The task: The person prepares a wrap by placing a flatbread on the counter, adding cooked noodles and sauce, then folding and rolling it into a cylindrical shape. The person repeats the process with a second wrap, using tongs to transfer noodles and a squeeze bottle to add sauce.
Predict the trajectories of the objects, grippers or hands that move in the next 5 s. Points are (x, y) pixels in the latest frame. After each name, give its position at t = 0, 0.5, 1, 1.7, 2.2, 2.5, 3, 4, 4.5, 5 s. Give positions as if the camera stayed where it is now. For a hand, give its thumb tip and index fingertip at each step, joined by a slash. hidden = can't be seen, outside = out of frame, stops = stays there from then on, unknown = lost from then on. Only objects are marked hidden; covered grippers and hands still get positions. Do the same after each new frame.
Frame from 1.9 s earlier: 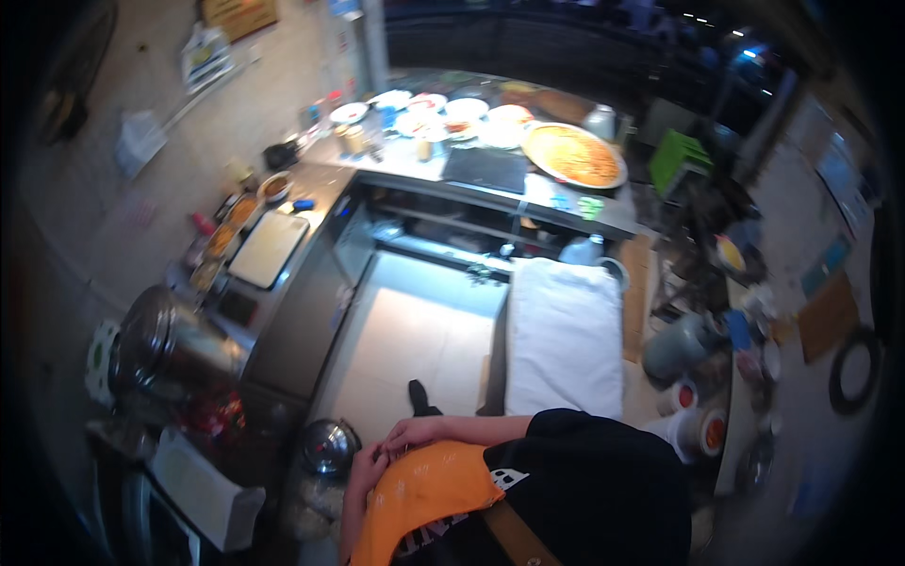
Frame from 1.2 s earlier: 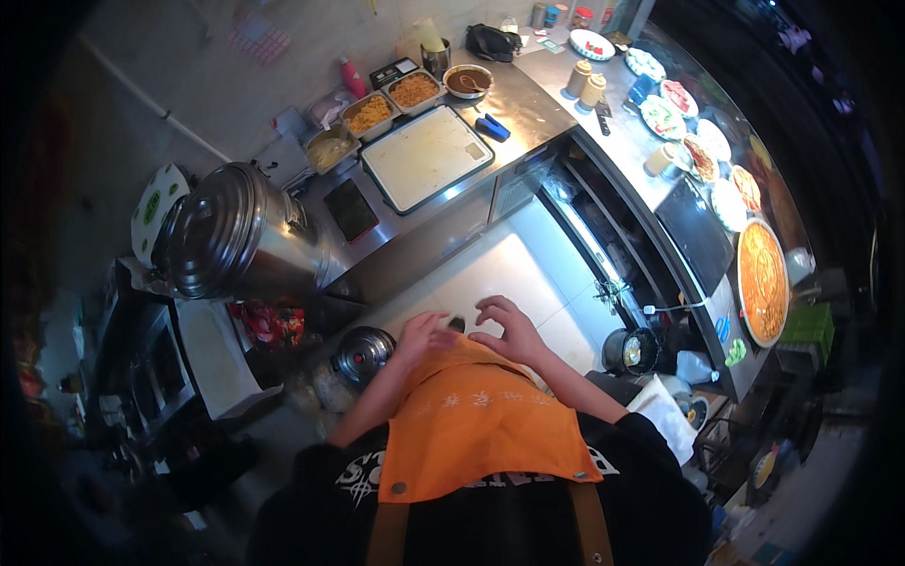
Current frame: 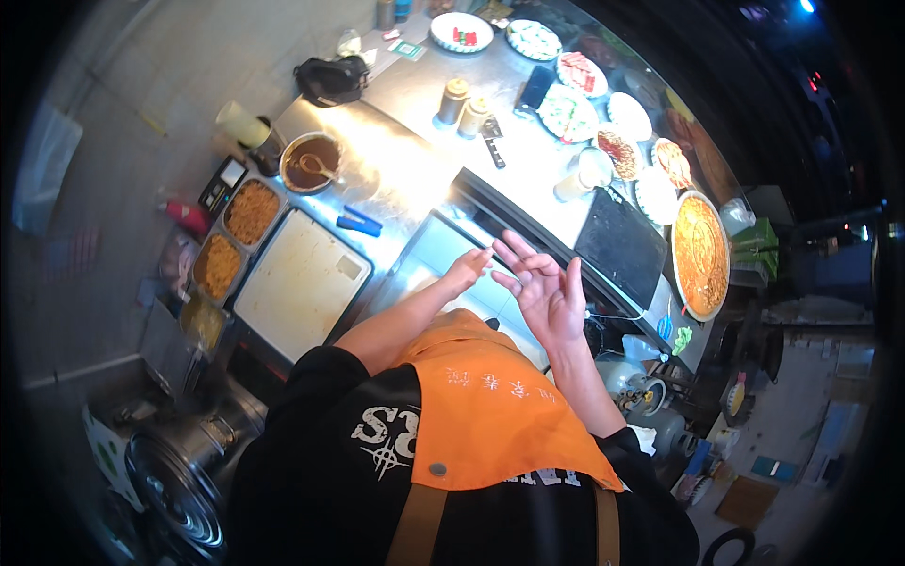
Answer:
left hand: (498, 255)/(495, 253) (582, 236)/(595, 251) (616, 310)/(631, 296) (697, 234)/(690, 246) (686, 253)/(692, 238) (693, 242)/(703, 237) (690, 255)/(703, 290) (680, 370)/(697, 368) (649, 348)/(658, 347) (667, 331)/(665, 347)
right hand: (576, 257)/(529, 266) (559, 260)/(558, 248) (600, 243)/(586, 235) (680, 263)/(662, 235) (715, 236)/(723, 226) (677, 262)/(687, 254) (707, 293)/(700, 275) (726, 351)/(716, 361) (730, 390)/(787, 368) (640, 364)/(655, 341)

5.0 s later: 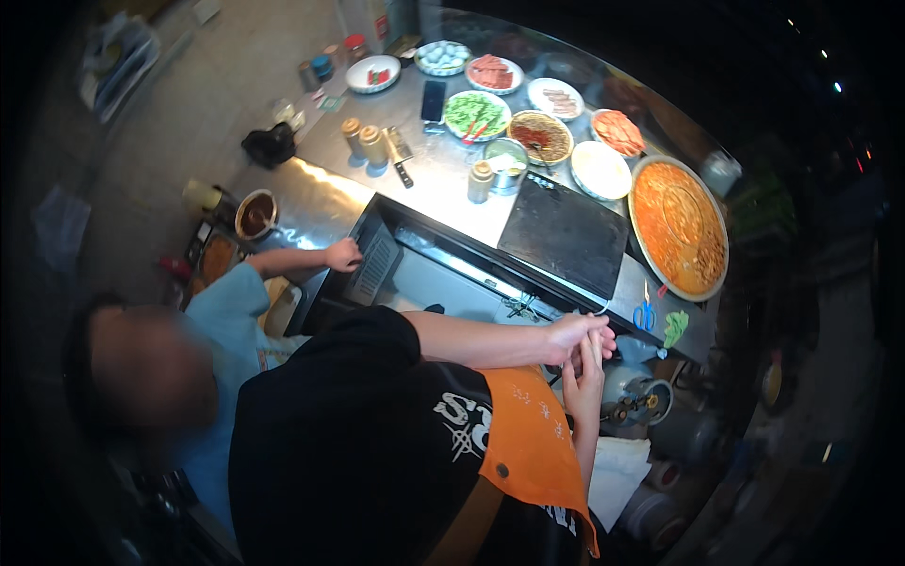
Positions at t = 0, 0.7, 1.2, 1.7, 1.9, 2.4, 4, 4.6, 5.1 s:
left hand: (605, 316)/(610, 336) (616, 327)/(622, 326) (598, 287)/(586, 312) (588, 307)/(580, 320) (575, 308)/(571, 320) (534, 315)/(536, 320) (532, 256)/(527, 249) (509, 286)/(510, 278) (528, 347)/(537, 341)
right hand: (571, 361)/(583, 329) (564, 356)/(590, 317) (561, 349)/(574, 320) (550, 351)/(560, 325) (555, 362)/(558, 352) (496, 424)/(499, 421) (423, 427)/(418, 426) (445, 414)/(443, 413) (554, 347)/(556, 352)

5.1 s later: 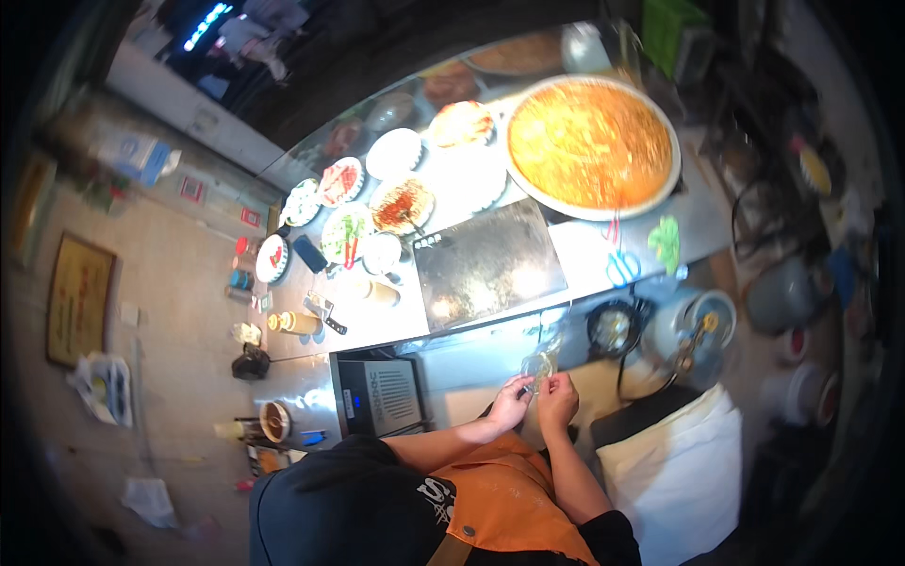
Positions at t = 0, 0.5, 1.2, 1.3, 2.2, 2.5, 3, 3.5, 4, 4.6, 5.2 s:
white cloth cover: (676, 481) (676, 481) (676, 481) (676, 481) (662, 461) (670, 475) (582, 488) hidden hidden hidden hidden
thin round flatbread: hidden hidden hidden hidden hidden hidden (689, 500) (689, 500) (684, 491) (684, 500) (701, 551)
left hand: (526, 390)/(532, 378) (565, 334)/(571, 336) (623, 338)/(649, 370) (628, 339)/(652, 365) (486, 350)/(520, 350) (522, 352)/(553, 365) (569, 348)/(595, 371) (555, 374)/(581, 389) (533, 428)/(560, 433) (579, 462)/(598, 465) (697, 500)/(694, 497)
right hand: (545, 377)/(551, 379) (568, 343)/(572, 345) (591, 393)/(597, 392) (591, 397)/(596, 395) (731, 487)/(736, 488) (726, 507)/(729, 506) (555, 528)/(557, 528) (655, 499)/(656, 499) (694, 445)/(692, 442) (699, 478)/(702, 478) (709, 559)/(717, 557)

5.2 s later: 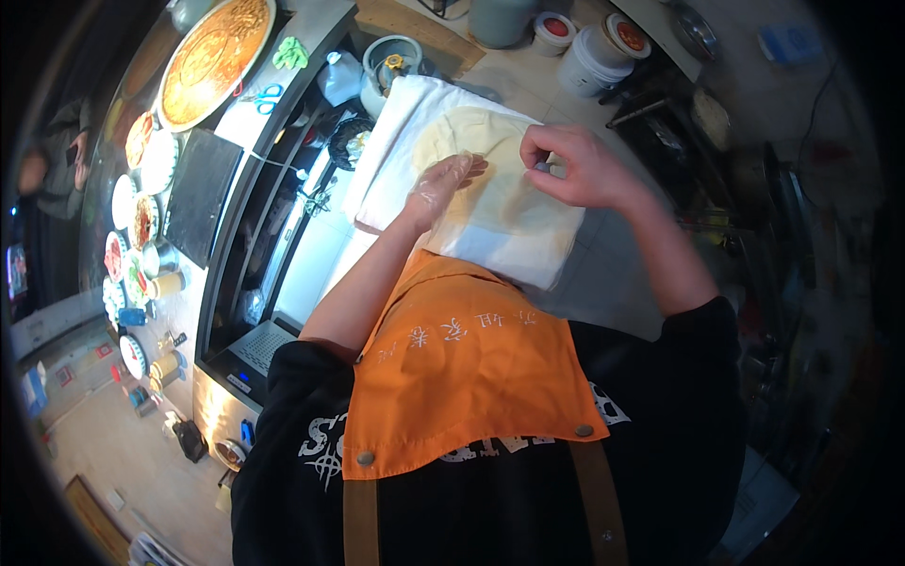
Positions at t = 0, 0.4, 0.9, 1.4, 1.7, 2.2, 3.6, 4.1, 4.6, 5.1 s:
thin round flatbread: (498, 173) (533, 162) (495, 171) (494, 172) (499, 174) (501, 175) (504, 173) (485, 131) (295, 197) (184, 227)
left hand: (464, 155)/(482, 162) (416, 125)/(458, 139) (380, 186)/(386, 182) (480, 214)/(477, 185) (477, 196)/(472, 166) (467, 170)/(461, 156) (466, 182)/(467, 169) (436, 154)/(428, 143) (244, 229)/(241, 223) (170, 258)/(172, 261)
right hand: (532, 173)/(539, 162) (633, 87)/(639, 85) (542, 215)/(545, 211) (519, 185)/(521, 185) (497, 152)/(497, 152) (506, 156)/(503, 153) (525, 148)/(524, 143) (557, 119)/(553, 116) (375, 140)/(373, 136) (199, 177)/(204, 175)

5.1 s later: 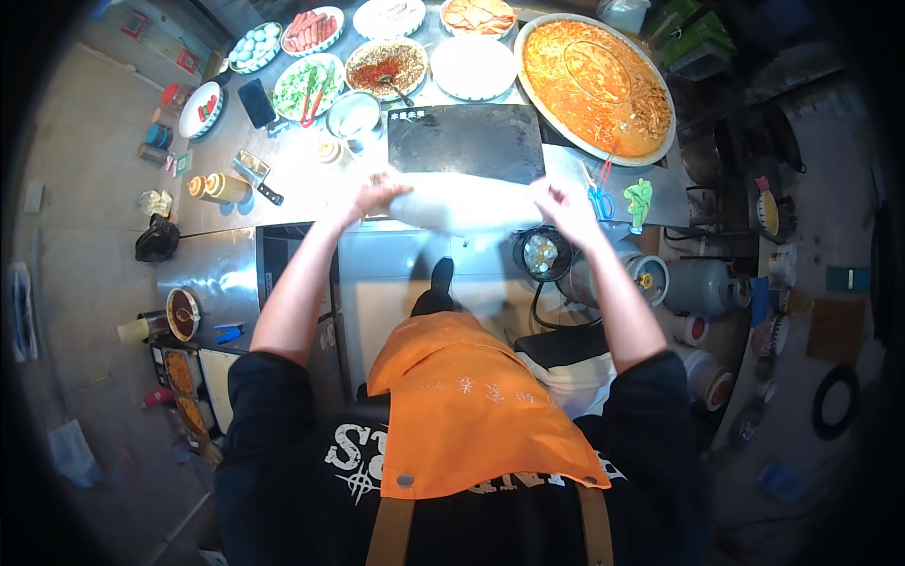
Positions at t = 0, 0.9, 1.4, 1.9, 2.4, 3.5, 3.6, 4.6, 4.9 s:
thin round flatbread: (464, 201) (463, 163) (458, 172) (458, 172) (462, 173) (468, 159) stops
red-handled metal tongs: (314, 98) (314, 98) (314, 98) (314, 98) (314, 98) (314, 98) (314, 98) (322, 83) (370, 62)
left hand: (411, 190)/(402, 188) (423, 176)/(421, 171) (423, 184)/(423, 179) (418, 161)/(419, 170) (422, 162)/(419, 156) (400, 230)/(392, 216) (381, 255)/(371, 242) (302, 282)/(297, 276) (324, 257)/(319, 251)
right hand: (531, 198)/(531, 199) (480, 160)/(479, 158) (435, 130)/(432, 129) (433, 133)/(434, 135) (433, 131)/(430, 131) (391, 104)/(396, 92) (356, 102)/(362, 91) (319, 97)/(332, 87) (384, 83)/(381, 89)

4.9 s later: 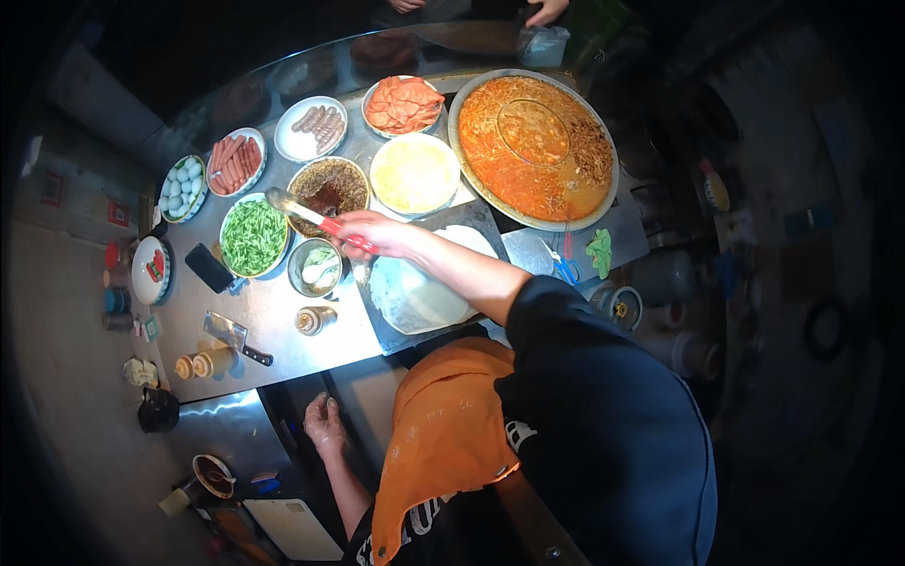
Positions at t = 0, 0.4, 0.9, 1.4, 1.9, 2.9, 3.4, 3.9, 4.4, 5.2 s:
red-handled metal tongs: (317, 219) (555, 182) (538, 151) (538, 143) (539, 143) (552, 162) (487, 153) (430, 174) (460, 274) (463, 273)
yellow potato chunk: hidden hidden hidden hidden (522, 136) (534, 140) (471, 136) (413, 163) (432, 260) (435, 274)
left hand: (332, 401)/(324, 395) (370, 377)/(364, 372) (394, 384)/(386, 382) (404, 389)/(395, 387) (406, 387)/(399, 386) (405, 383)/(399, 383) (402, 363)/(395, 357) (398, 331)/(391, 325) (420, 267)/(419, 255) (426, 281)/(421, 280)
right hand: (338, 237)/(336, 243) (560, 215)/(561, 199) (547, 160)/(547, 151) (551, 158)/(551, 142) (550, 154)/(549, 149) (557, 168)/(551, 172) (495, 168)/(497, 161) (445, 194)/(448, 177) (478, 295)/(477, 273) (472, 290)/(474, 271)

